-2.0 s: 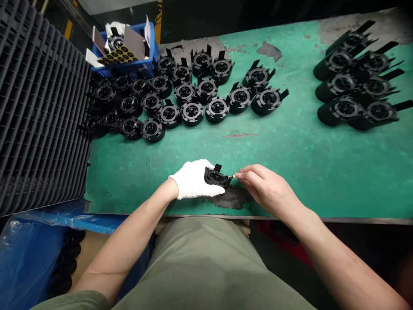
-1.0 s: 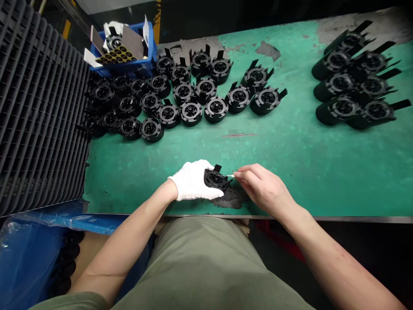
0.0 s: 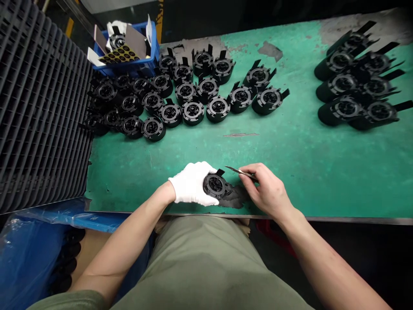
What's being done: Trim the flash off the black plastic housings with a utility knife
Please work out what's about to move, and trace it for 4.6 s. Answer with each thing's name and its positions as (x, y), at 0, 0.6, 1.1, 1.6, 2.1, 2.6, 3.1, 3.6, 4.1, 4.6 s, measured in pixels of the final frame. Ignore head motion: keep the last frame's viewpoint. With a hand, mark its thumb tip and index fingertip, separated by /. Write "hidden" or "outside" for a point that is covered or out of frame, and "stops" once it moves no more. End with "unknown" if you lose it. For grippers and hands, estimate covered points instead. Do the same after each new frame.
black plastic housing: (215, 185) (209, 176) stops
metal utility knife: (244, 173) (234, 172) (233, 171) (226, 176) (225, 176) (234, 173) (233, 172) (227, 172) stops
left hand: (215, 203)/(215, 174) (217, 197)/(211, 163) (221, 194)/(213, 168) (219, 193)/(212, 166) (220, 193)/(213, 166) (217, 194)/(210, 161) (218, 194)/(211, 166) stops
right hand: (242, 178)/(239, 172) (236, 176)/(232, 172) (235, 175)/(229, 171) (230, 178)/(226, 174) (227, 179)/(225, 176) (236, 178)/(230, 170) (238, 177)/(233, 171) (233, 176)/(228, 172) stops

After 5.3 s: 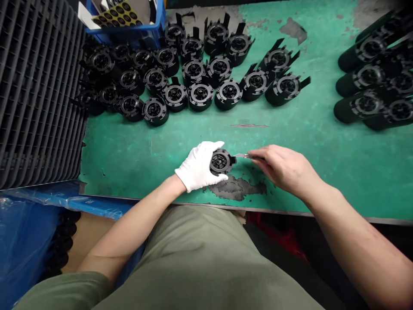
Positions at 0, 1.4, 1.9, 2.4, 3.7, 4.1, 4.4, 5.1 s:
metal utility knife: (249, 157) (235, 159) (236, 160) (236, 163) stops
left hand: (223, 179)/(221, 143) (213, 174)/(228, 145) (213, 173)/(228, 149) (210, 177)/(228, 150) (228, 183)/(213, 159) stops
right hand: (254, 162)/(248, 155) (245, 158)/(236, 159) (249, 158)/(235, 160) (251, 164)/(236, 162) (241, 172)/(236, 165) (241, 172)/(235, 164) (241, 171)/(235, 163) (249, 166)/(236, 161)

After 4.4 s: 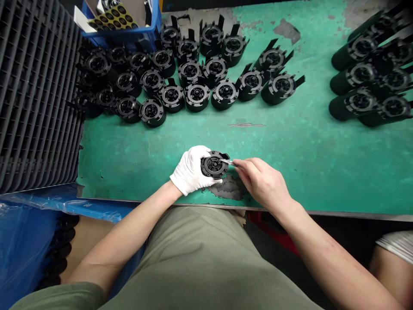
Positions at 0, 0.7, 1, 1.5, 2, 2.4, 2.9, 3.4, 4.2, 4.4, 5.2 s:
right hand: (240, 170)/(233, 163) (248, 165)/(235, 161) (246, 167)/(235, 162) (246, 168)/(235, 162) (248, 167)/(234, 162) (248, 165)/(235, 161) (240, 168)/(236, 164) (238, 168)/(235, 166) stops

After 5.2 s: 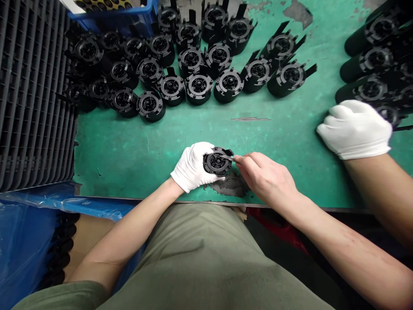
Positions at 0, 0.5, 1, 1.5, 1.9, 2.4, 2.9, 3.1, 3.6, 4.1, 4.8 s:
right hand: (241, 165)/(239, 163) (240, 164)/(240, 162) (250, 165)/(241, 165) (247, 162)/(243, 163) (246, 164)/(242, 164) (243, 170)/(240, 169) (245, 162)/(241, 160) (247, 161)/(242, 161) (250, 160)/(244, 162) (242, 166)/(241, 164) (251, 164)/(243, 166)

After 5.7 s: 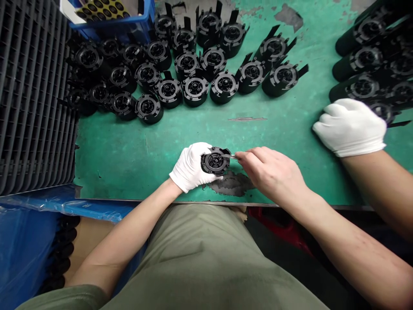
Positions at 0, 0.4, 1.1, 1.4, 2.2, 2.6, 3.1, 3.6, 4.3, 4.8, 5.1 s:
black plastic housing: (216, 161) (216, 161) (216, 160) (216, 161) (198, 165) (195, 134) stops
metal utility knife: (235, 157) (232, 158) (243, 158) (239, 168) (221, 185) (217, 140) (212, 135) (208, 136) (210, 137) (209, 140) (209, 141)
left hand: (225, 179)/(213, 153) (225, 179)/(214, 153) (228, 179)/(214, 156) (225, 178)/(216, 148) (199, 190)/(188, 155) (200, 152)/(194, 121) (203, 152)/(195, 124) stops
right hand: (246, 162)/(239, 158) (247, 162)/(238, 160) (248, 164)/(244, 158) (241, 174)/(236, 166) (223, 186)/(219, 180) (217, 146)/(218, 141) (212, 140)/(214, 136) (209, 138)/(214, 138) (212, 141)/(214, 139) (214, 144)/(213, 142) (213, 145)/(212, 142)

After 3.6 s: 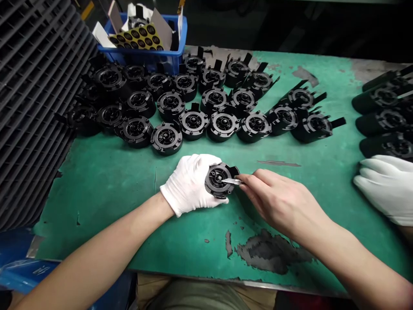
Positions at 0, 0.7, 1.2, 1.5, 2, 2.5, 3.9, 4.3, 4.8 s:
metal utility knife: (238, 183) (240, 184) (240, 187) (239, 189) (246, 187) (245, 196) (240, 190) stops
left hand: (231, 203)/(219, 163) (229, 202)/(219, 162) (231, 204)/(219, 163) (233, 205)/(218, 162) (234, 213)/(214, 168) (230, 208)/(223, 172) (231, 210)/(220, 175) (231, 210)/(220, 176) (230, 208)/(221, 172)
right hand: (243, 187)/(244, 185) (244, 191)/(245, 186) (248, 195)/(245, 191) (247, 197)/(244, 192) (250, 197)/(250, 187) (250, 209)/(243, 186) (248, 209)/(240, 186) (252, 208)/(240, 186) (264, 208)/(242, 186)

